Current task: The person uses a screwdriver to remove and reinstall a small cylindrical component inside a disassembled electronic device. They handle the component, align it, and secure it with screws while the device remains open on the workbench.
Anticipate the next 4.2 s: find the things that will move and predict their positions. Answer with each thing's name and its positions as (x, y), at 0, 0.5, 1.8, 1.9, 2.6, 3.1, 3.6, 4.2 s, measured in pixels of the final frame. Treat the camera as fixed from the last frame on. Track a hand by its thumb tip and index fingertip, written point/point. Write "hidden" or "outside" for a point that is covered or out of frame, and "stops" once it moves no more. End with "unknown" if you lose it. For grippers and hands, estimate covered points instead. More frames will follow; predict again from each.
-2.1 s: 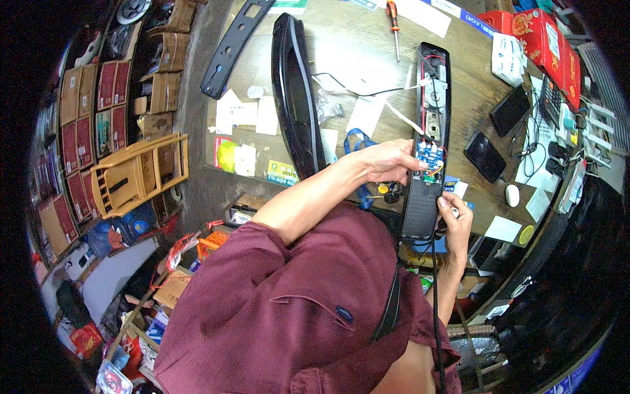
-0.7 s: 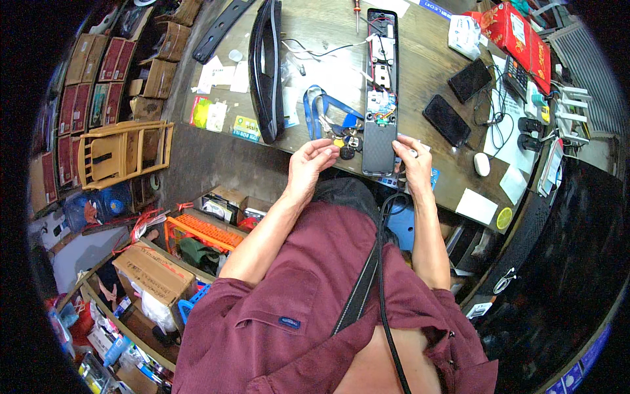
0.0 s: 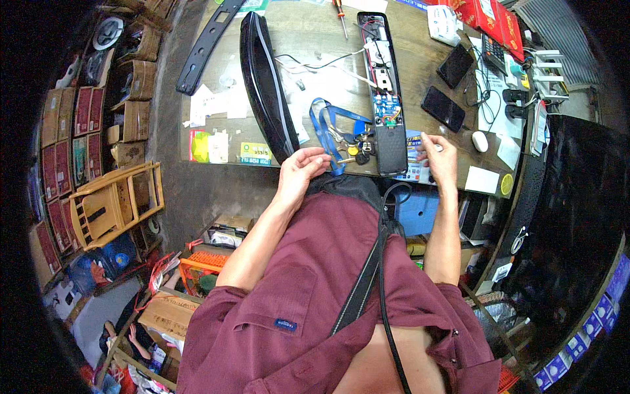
long screwdriver with grey-black handle: (437, 148) (461, 100) (425, 115) stops
black and white connecting wires: (320, 66) (320, 66) (320, 66) (320, 66) (320, 66) (320, 66) (354, 87) (352, 86)
left hand: (321, 158)/(323, 150) (311, 166)/(315, 157) (315, 206)/(315, 199) (325, 209)/(325, 201) (335, 196)/(334, 186) (362, 58)/(362, 38) (355, 94)/(352, 87) (354, 89)/(358, 78)
right hand: (422, 134)/(422, 138) (451, 106)/(452, 95) (408, 197)/(407, 193) (394, 205)/(393, 200) (387, 152)/(418, 122) (370, 155)/(410, 130) stops

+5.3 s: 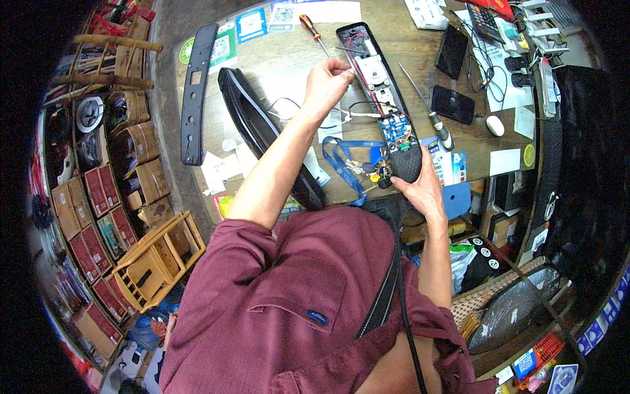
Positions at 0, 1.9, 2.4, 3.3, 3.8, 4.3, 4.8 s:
black and white connecting wires: (340, 111) (328, 122) stops
left hand: (353, 71)/(349, 70) (271, 114)/(269, 103) (267, 114)/(264, 103) (320, 90)/(319, 80) (302, 108)/(301, 98) (328, 80)/(325, 75) (363, 60)/(375, 68)
right hand: (396, 180)/(423, 144) (391, 179)/(424, 144) (403, 167)/(431, 144) (424, 140)/(431, 126) (428, 146)/(434, 134) (436, 133)/(442, 123) (419, 145)/(425, 133)

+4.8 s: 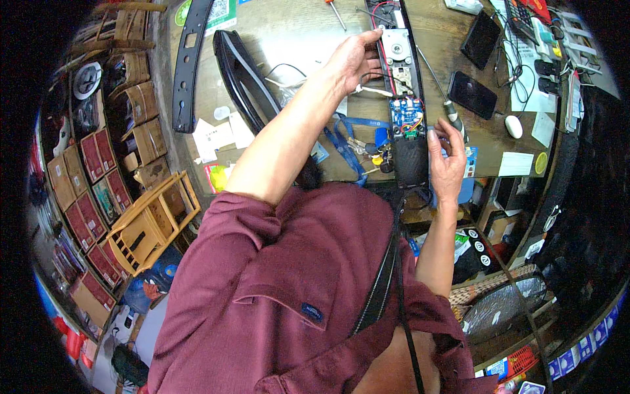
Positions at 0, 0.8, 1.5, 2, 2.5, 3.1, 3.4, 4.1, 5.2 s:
glossy black curved lock handle panel: (251, 100) (251, 100) (263, 113) (259, 117) (271, 106) (257, 98) stops
orange-handled screwdriver: (334, 8) (334, 8) (334, 8) (334, 8) (334, 8) (334, 8) (334, 8) (334, 8) outside
left hand: (381, 32)/(393, 42) (214, 105)/(211, 99) (272, 110)/(260, 103) (263, 115)/(258, 110) (275, 106)/(260, 99) (237, 139)/(222, 129) (242, 129)/(230, 117) (299, 114)/(301, 106) (342, 15)/outside
right hand: (431, 134)/(439, 122) (448, 149)/(453, 136) (416, 165)/(420, 151) (383, 166)/(383, 151) (379, 165)/(378, 151) (398, 169)/(397, 159) (421, 172)/(421, 163) (423, 170)/(423, 162) (451, 138)/(454, 121)

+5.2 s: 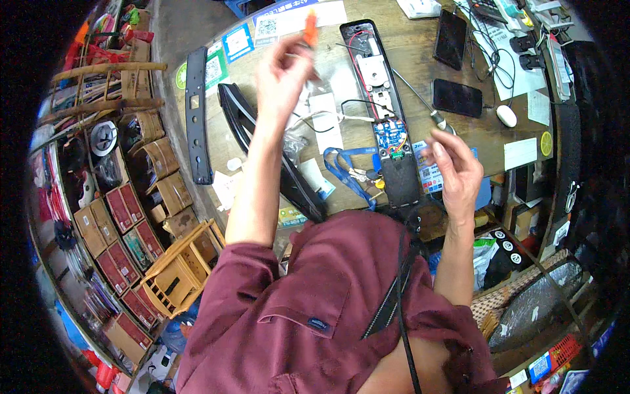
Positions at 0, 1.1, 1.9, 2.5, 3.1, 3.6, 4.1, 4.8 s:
orange-handled screwdriver: (310, 39) (412, 71) (410, 65) (413, 68) (408, 63) stops
left hand: (311, 61)/(308, 44) (376, 88)/(382, 78) (395, 90)/(393, 80) (398, 88)/(397, 83) (399, 88)/(399, 82) (398, 87)/(399, 81) (399, 87)/(400, 82) (364, 58)/(394, 76)
right hand: (434, 148)/(433, 130) (409, 72)/(418, 55) (396, 66)/(410, 59) (408, 69)/(414, 63) (402, 62)/(410, 55) (403, 68)/(408, 57) (401, 66)/(409, 55) (402, 71)/(409, 62)

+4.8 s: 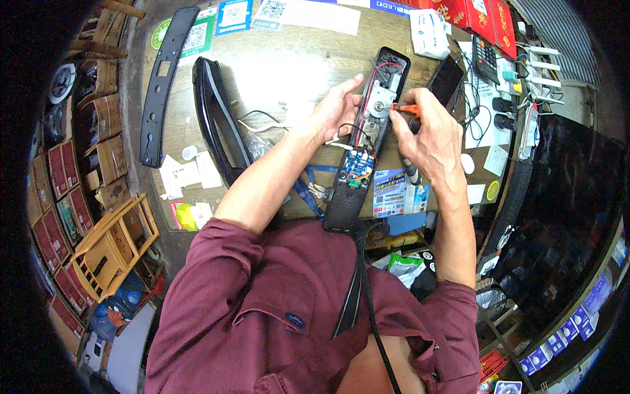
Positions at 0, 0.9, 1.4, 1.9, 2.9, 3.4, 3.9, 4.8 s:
orange-handled screwdriver: (405, 108) (416, 115) (408, 114) (409, 112) (408, 106) (430, 117) (431, 144) (393, 117)
left hand: (360, 79)/(381, 104) (361, 79)/(382, 104) (361, 79)/(382, 104) (360, 79)/(380, 104) (360, 81)/(379, 104) (360, 86)/(370, 95) (363, 90)/(371, 95) (357, 87)/(366, 93)
right hand: (401, 112)/(411, 107) (421, 114)/(428, 111) (408, 113)/(418, 114) (407, 112)/(418, 111) (402, 105)/(413, 100) (435, 112)/(442, 114) (441, 115)/(440, 126) (378, 113)/(386, 106)

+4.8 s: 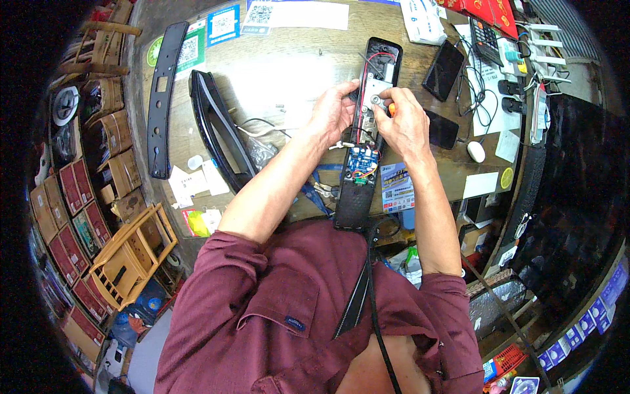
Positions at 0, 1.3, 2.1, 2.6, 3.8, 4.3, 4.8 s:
orange-handled screwdriver: (393, 109) (393, 111) (412, 118) (405, 117) (432, 138) (424, 176) (424, 202)
small silver metal cylinder: (376, 99) (376, 99) (376, 99) (376, 99) (402, 120) (407, 145) (407, 174)
small round black knob: (353, 95) (337, 86) (318, 78) stops
left hand: (354, 82)/(364, 87) (334, 77)/(340, 81) (332, 83)/(321, 75) (363, 90)/(367, 93) (343, 88)/(338, 78) (385, 153)/(385, 137) (384, 179)/(387, 168)
right hand: (377, 107)/(385, 98) (380, 107)/(386, 102) (395, 111)/(402, 105) (385, 112)/(398, 95) (405, 128)/(407, 115) (419, 147)/(409, 135) (421, 175)/(413, 162)

